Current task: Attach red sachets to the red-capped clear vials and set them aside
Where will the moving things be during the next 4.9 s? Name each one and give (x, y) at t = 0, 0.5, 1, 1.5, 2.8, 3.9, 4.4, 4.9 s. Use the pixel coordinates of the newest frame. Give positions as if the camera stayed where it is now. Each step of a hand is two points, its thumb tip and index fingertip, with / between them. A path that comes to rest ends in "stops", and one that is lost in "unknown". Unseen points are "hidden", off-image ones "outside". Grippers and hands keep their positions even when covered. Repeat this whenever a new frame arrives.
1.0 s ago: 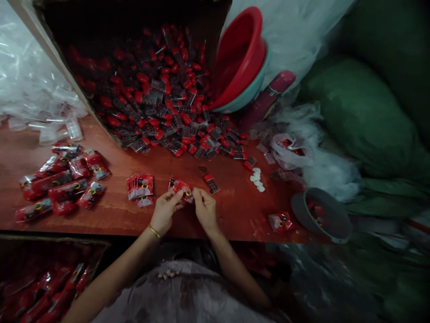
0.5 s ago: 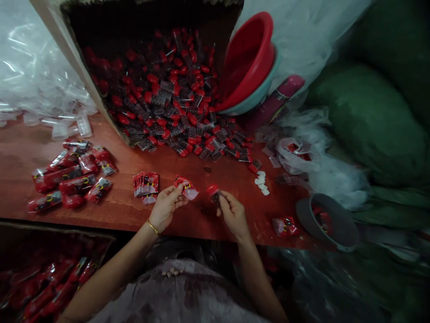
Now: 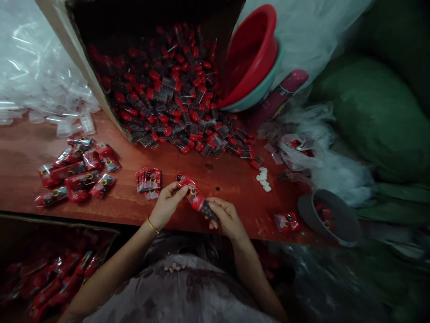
red printed sachet: (191, 191) (186, 183) (186, 178) (187, 179) (103, 151) (118, 149) stops
red-capped clear vial: (204, 207) (195, 193) (193, 188) (189, 180) (103, 152) (118, 149) stops
red-capped clear vial: hidden hidden hidden hidden hidden (210, 175) (210, 175) (209, 194)
left hand: (191, 188)/(190, 187) (195, 191)/(192, 187) (196, 187)/(198, 191) (196, 191)/(197, 191) (117, 159)/(112, 157) (191, 185)/(189, 183) (185, 184)/(182, 184) (184, 181)/(183, 187)
right hand: (208, 202)/(200, 204) (203, 196)/(197, 194) (201, 193)/(199, 194) (201, 190)/(209, 176) (185, 156)/(184, 147) (193, 186)/(190, 194) (192, 185)/(186, 189) (209, 200)/(203, 190)

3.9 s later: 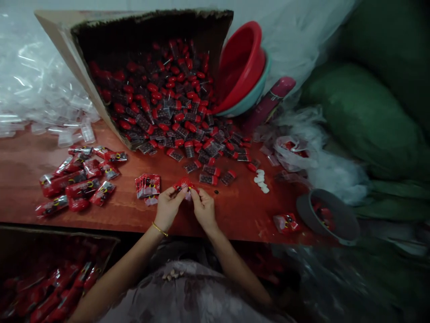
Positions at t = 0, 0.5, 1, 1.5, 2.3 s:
red printed sachet: (183, 188) (178, 187) (182, 190) (184, 193) (187, 198)
red-capped clear vial: (208, 179) (208, 179) (208, 198) (206, 194) (202, 207)
right hand: (192, 191)/(189, 199) (190, 189)/(185, 193) (208, 204)/(202, 194) (204, 198)/(208, 195) (208, 209)/(206, 206)

